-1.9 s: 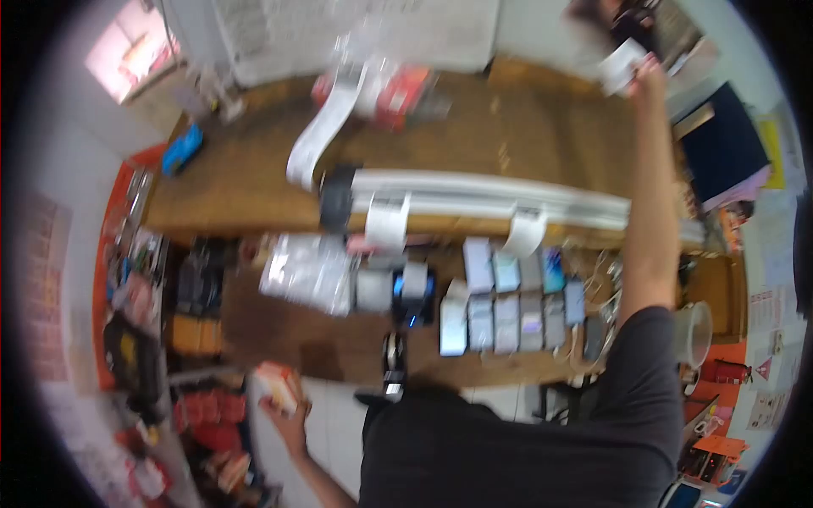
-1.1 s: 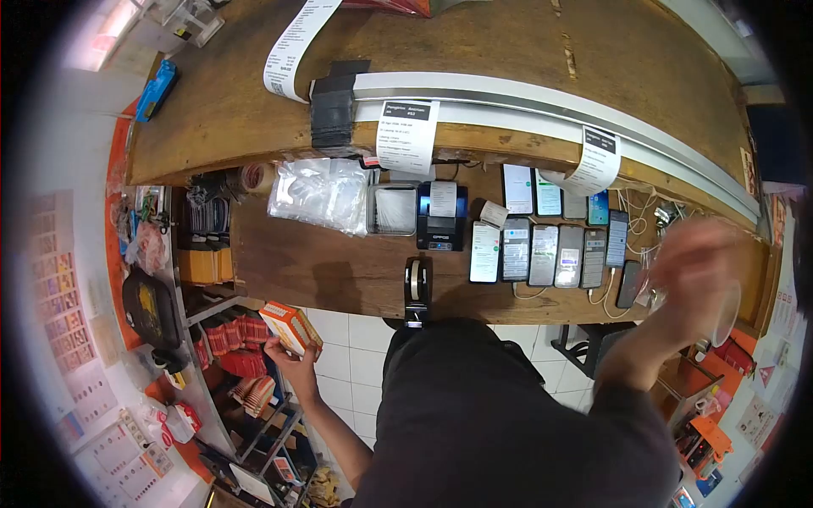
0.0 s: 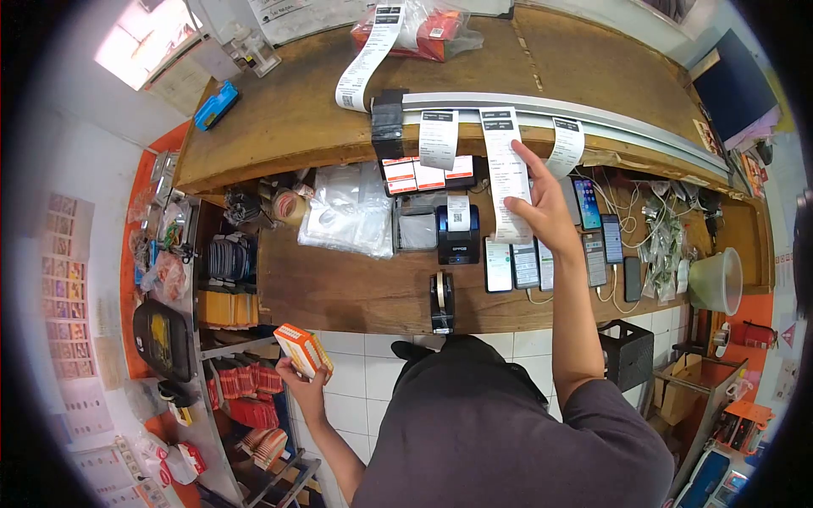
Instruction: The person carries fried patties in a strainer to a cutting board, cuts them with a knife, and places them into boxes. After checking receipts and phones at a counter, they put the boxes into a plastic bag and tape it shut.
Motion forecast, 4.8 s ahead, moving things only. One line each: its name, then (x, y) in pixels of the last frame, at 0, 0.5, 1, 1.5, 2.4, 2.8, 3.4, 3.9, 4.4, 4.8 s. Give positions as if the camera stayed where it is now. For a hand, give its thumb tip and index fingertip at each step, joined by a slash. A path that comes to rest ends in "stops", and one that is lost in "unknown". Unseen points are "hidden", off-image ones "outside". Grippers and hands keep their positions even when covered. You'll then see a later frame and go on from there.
orange and white food box: (304, 349) (297, 359) (293, 359) (293, 351) (318, 333) (329, 316) (335, 335) (334, 343) (335, 323) (335, 324)
long printed receipt: (504, 171) (483, 154) (476, 134) (495, 130) (502, 139) stops
left hand: (323, 365)/(293, 355) (315, 373)/(287, 363) (309, 374)/(284, 364) (312, 365)/(284, 353) (336, 347)/(311, 334) (346, 334)/(319, 319) (355, 349)/(324, 339) (354, 357)/(324, 346) (354, 338)/(323, 327) (356, 340)/(324, 328)
right hand: (506, 198)/(514, 140) (485, 135)/(495, 115) (479, 143)/(492, 122) (495, 138)/(507, 114) (547, 277)/(552, 259) (572, 277)/(579, 255) (515, 237)/(514, 235) (514, 219)/(511, 216) (562, 212)/(559, 207) (577, 176)/(582, 170)

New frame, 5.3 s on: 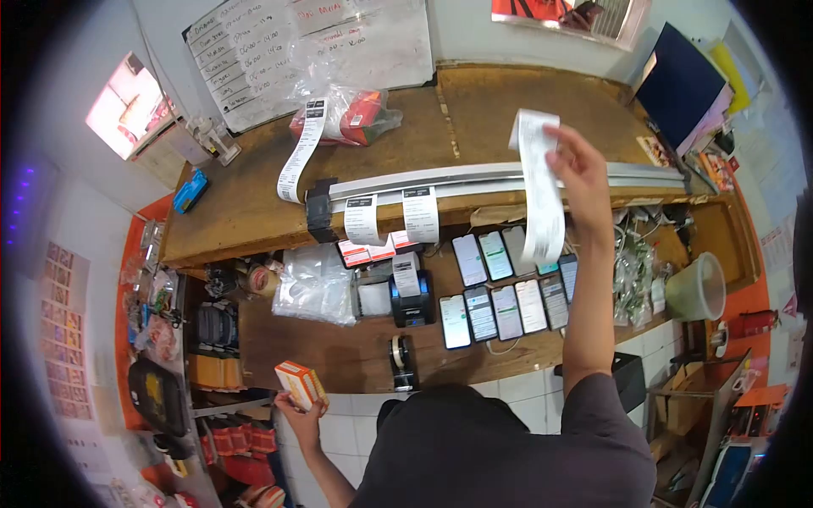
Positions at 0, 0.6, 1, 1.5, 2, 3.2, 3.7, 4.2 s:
orange and white food box: (301, 385) (307, 393) (308, 396) (321, 392) (333, 369) (320, 367) stops
long printed receipt: (540, 184) (541, 50) (526, 33) hidden hidden hidden hidden hidden
long printed receipt: (405, 273) (405, 273) (405, 273) (405, 273) (405, 285) (413, 342) (424, 329) (438, 319)
left hand: (318, 399)/(290, 390) (324, 403)/(296, 399) (326, 402)/(299, 401) (340, 399)/(312, 396) (358, 370)/(323, 363) (355, 327)/(357, 313) (377, 330)/(379, 333) (399, 325)/(397, 322)
right hand: (546, 155)/(544, 128) (540, 41)/(547, 24) (527, 27)/(530, 17) (420, 300)/(417, 291) (402, 309)/(407, 304) (418, 328)/(422, 325) (423, 315)/(429, 312) (437, 311)/(434, 303)

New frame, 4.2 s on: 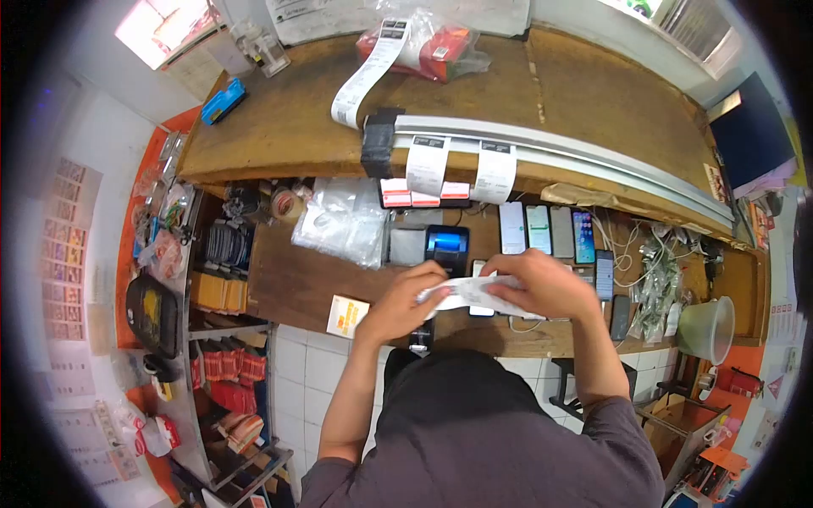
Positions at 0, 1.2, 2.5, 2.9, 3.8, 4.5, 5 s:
orange and white food box: (348, 316) (342, 312) (203, 455) (188, 451) (150, 416) (170, 418) (173, 416)
long printed receipt: (498, 296) (527, 184) hidden hidden hidden hidden hidden
short order ticket: (438, 297) hidden hidden hidden (157, 433) hidden hidden
left hand: (447, 290)/(444, 286) (364, 327)/(331, 309) (209, 451)/(207, 459) (190, 448)/(190, 457) (147, 420)/(149, 416) (170, 423)/(164, 418) (153, 398)/(157, 401)
right hand: (497, 287)/(494, 276) (529, 173)/(535, 154) (184, 396)/(188, 393) (156, 371)/(161, 370) (145, 400)/(146, 399) (152, 393)/(152, 387) (155, 380)/(154, 372)

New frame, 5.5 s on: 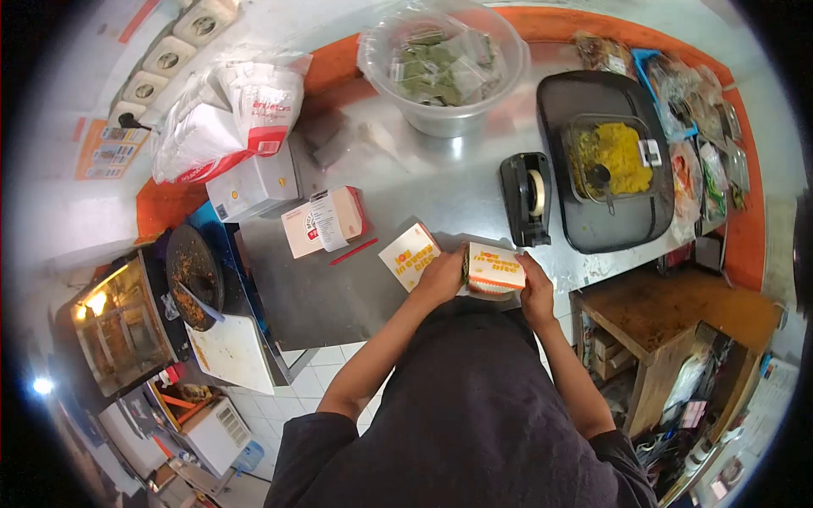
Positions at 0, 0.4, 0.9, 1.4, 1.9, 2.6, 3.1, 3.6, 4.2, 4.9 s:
short order ticket: hidden (456, 310) (444, 319) (459, 323) hidden hidden (427, 312) (372, 370) (323, 418) (254, 458)
green and white food box: (494, 269) (489, 278) (481, 279) (478, 275) (486, 271) (489, 265) (461, 269) (425, 291) (403, 274) (403, 274)
left hand: (458, 260)/(461, 240) (472, 285)/(461, 284) (466, 295)/(449, 285) (465, 290)/(467, 289) (484, 303)/(473, 275) (486, 296)/(474, 255) (462, 291)/(443, 258) (433, 330)/(405, 291) (297, 413)/(287, 417) (249, 459)/(247, 462)
right hand: (526, 268)/(521, 248) (519, 285)/(522, 259) (509, 297)/(514, 287) (508, 290)/(505, 281) (512, 278)/(517, 269) (544, 249)/(544, 250) (469, 287)/(486, 289) (437, 281)/(436, 262) (321, 355)/(321, 344) (243, 458)/(239, 454)

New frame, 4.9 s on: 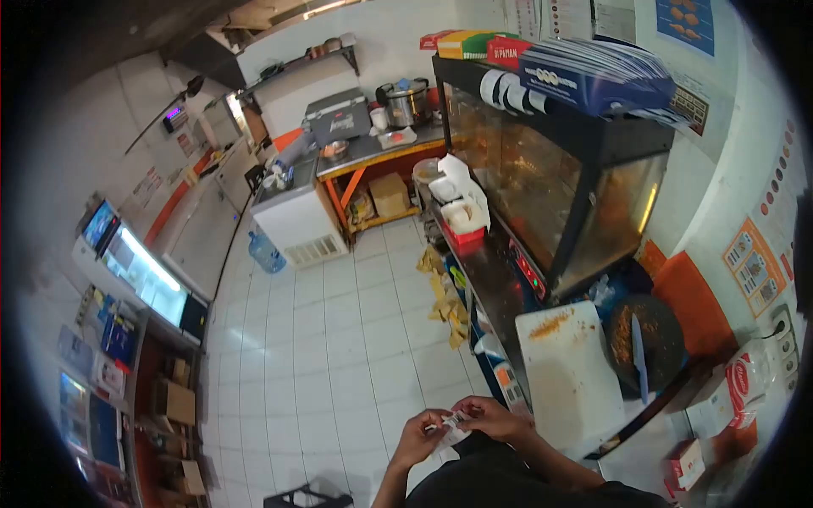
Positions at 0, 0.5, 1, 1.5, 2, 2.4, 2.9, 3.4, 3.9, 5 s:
short order ticket: (448, 433) (413, 232) (480, 81) (482, 76) (480, 78) (480, 78) hidden hidden hidden hidden
short order ticket: hidden (536, 96) (541, 95) (533, 105) (534, 223) (523, 500) hidden hidden hidden hidden
left hand: (446, 425)/(441, 424) (410, 230)/(414, 216) (475, 78)/(475, 62) (471, 77)/(480, 62) (459, 82)/(460, 70) (563, 281)/(572, 279) (633, 494)/(664, 477) outside/(681, 506) unknown
right hand: (458, 423)/(454, 408) (489, 175)/(491, 165) (543, 109)/(551, 106) (533, 128)/(541, 111) (522, 258)/(548, 239) (484, 507)/outside unknown

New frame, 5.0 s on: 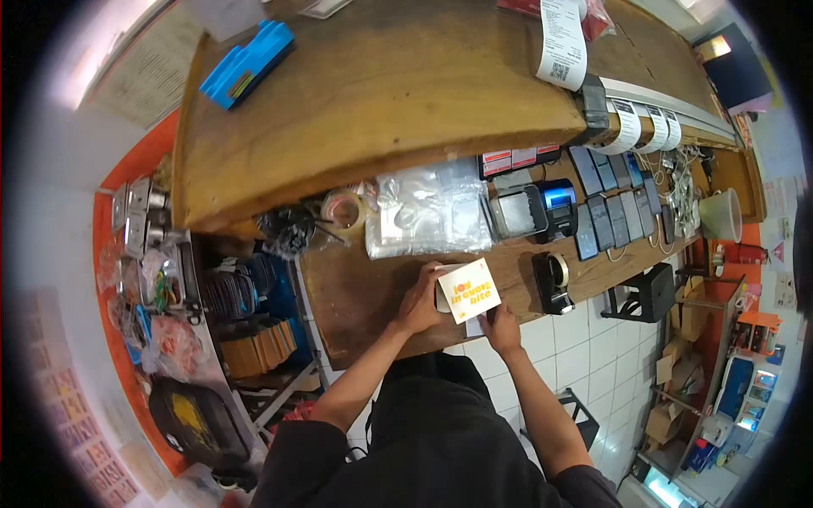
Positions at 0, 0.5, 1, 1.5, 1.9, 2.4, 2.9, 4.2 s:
clear plastic bag: (429, 210) (429, 210) (459, 215) (480, 259) (631, 428) (635, 439) (643, 443) (437, 481)
left hand: (451, 308)/(443, 269) (429, 220)/(432, 211) (423, 208)/(421, 200) (406, 286)/(399, 283) (350, 438)/(367, 386) (445, 451)/(423, 405) (479, 485)/(445, 466) (397, 417)/(355, 376)
right hand: (486, 313)/(495, 301) (503, 263)/(501, 253) (432, 250)/(421, 229) (434, 274)/(413, 238) (665, 343)/(614, 340) (642, 430)/(616, 423) (594, 405)/(585, 397) (439, 396)/(433, 388)

